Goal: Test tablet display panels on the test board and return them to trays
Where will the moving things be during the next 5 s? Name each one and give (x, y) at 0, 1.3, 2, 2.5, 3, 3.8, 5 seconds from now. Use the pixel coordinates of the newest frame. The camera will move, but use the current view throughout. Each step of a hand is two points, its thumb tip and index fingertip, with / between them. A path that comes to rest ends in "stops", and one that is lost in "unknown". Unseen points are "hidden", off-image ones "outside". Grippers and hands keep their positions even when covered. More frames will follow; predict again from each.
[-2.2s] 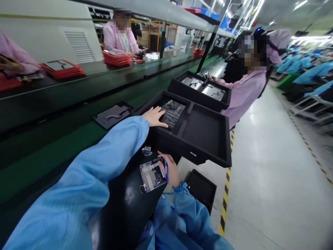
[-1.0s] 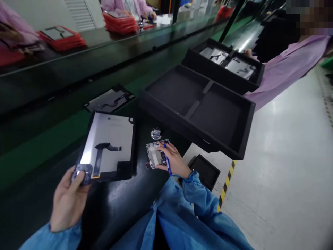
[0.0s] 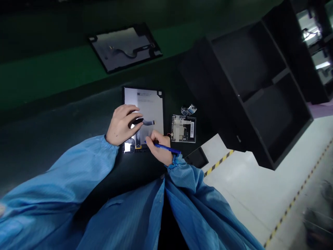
tablet display panel: (143, 118) (142, 119) (146, 122) (149, 120) (150, 118) (146, 116) (149, 118)
blue pen: (168, 149) (168, 133) (184, 123) (181, 127) (196, 127) (189, 138) (190, 135)
left hand: (142, 123)/(143, 118) (142, 126)/(140, 127) (158, 123)/(158, 120) (162, 125)/(160, 123) (171, 125)/(171, 122) (169, 130)/(168, 129) (170, 126)/(170, 120)
right hand: (146, 137)/(155, 144) (150, 126)/(148, 126) (163, 119)/(167, 113) (169, 121)/(169, 120) (186, 118)/(189, 119) (183, 128)/(180, 127) (180, 126)/(183, 120)

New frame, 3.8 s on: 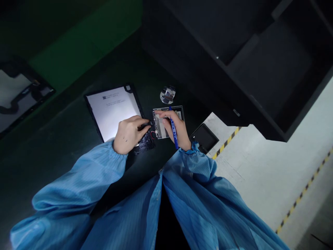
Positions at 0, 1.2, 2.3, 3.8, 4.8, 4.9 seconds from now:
tablet display panel: (118, 118) (117, 120) (152, 103) hidden (119, 123) (125, 125)
blue pen: (173, 128) (172, 125) (170, 122) (183, 122) (157, 136) (170, 130)
test circuit board: (168, 122) (167, 123) hidden (166, 124) (161, 126) (161, 126)
left hand: (150, 125)/(151, 123) (145, 122)/(145, 114) (120, 122)/(139, 112) unknown
right hand: (163, 119)/(160, 118) (157, 118)/(159, 109) (143, 120)/(159, 72) (172, 114)/(167, 113) (142, 129)/(157, 97) (152, 117)/(167, 85)

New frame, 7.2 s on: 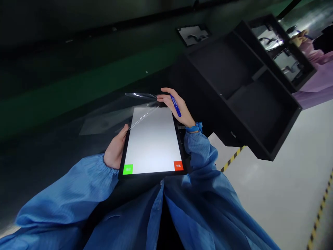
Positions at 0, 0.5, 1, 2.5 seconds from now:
tablet display panel: (152, 140) (152, 138) (151, 135) (134, 138)
blue pen: (175, 105) (187, 103) (161, 135) (174, 139)
clear protective film: (120, 115) (122, 122) (151, 135) (134, 138)
right hand: (165, 98)/(161, 90) (174, 93)/(172, 89) (148, 153)/(145, 124) (168, 134)/(168, 134)

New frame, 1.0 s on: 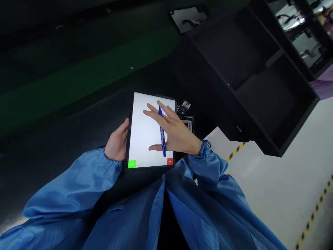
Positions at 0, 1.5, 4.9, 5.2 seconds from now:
tablet display panel: (151, 131) (135, 134) hidden hidden
blue pen: (162, 131) (176, 134) (266, 137) (270, 137)
test circuit board: (187, 125) (182, 128) stops
clear protective film: (151, 131) (135, 134) hidden hidden
left hand: (130, 119)/(143, 120) (112, 127)/(115, 125) (207, 93)/(230, 74) (244, 99)/(238, 96)
right hand: (149, 149)/(144, 119) (169, 130)/(170, 130) (273, 128)/(293, 124) (271, 129)/(288, 124)

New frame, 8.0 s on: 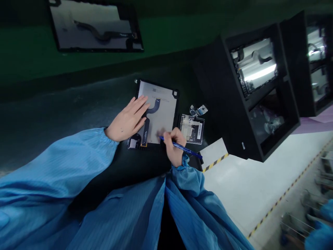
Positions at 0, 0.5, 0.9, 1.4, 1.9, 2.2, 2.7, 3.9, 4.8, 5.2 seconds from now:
tablet display panel: (155, 115) (155, 115) (162, 123) (157, 120) (157, 118) (156, 118) (156, 118) (156, 123) (169, 127) (147, 123)
blue pen: (181, 147) (175, 112) (209, 131) (192, 135) (193, 140) (193, 140) (192, 139) (182, 145) (212, 149) (205, 140)
test circuit board: (191, 129) (191, 129) (191, 129) (194, 133) (193, 136) (193, 135) (193, 135) (195, 136) (195, 136) (190, 135)
clear protective film: hidden hidden hidden hidden hidden hidden hidden hidden (173, 128) (149, 123)
left hand: (146, 118)/(152, 105) (147, 115)/(153, 100) (180, 130)/(180, 123) (177, 131)/(177, 128) (176, 132)/(176, 131) (175, 132)/(175, 131) (176, 132)/(175, 132) (129, 97)/(139, 100) (142, 108)/(156, 115) (131, 104)/(139, 109)
right hand: (165, 131)/(171, 142) (158, 103)/(168, 104) (193, 124)/(201, 127) (189, 127)/(184, 123) (191, 129)/(185, 124) (190, 130)/(184, 125) (188, 130)/(184, 125) (167, 159)/(181, 123) (200, 134)/(203, 114) (202, 129)/(197, 129)

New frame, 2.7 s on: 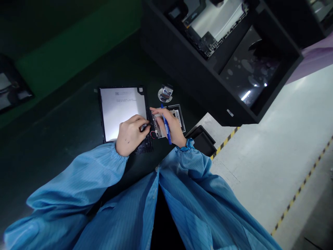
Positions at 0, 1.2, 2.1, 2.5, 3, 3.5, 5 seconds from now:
tablet display panel: (124, 118) (121, 123) (132, 122) (120, 126) (120, 125) (120, 122) (132, 124)
blue pen: (166, 125) (158, 135) (176, 130) (182, 121) (178, 119) (149, 127) (173, 135)
clear protective film: hidden hidden (131, 122) (119, 126) (119, 125) (117, 122) (117, 126)
left hand: (148, 124)/(150, 124) (68, 110)/(91, 108) (91, 115)/(117, 115) (87, 115)/(105, 116) (88, 115)/(106, 115) (92, 120)/(106, 114) (99, 130)/(103, 123)
right hand: (158, 117)/(153, 114) (150, 154)/(146, 113) (153, 119)/(151, 96) (174, 111)/(171, 112) (172, 110)/(172, 116) (132, 130)/(144, 92) (155, 127)/(153, 131)

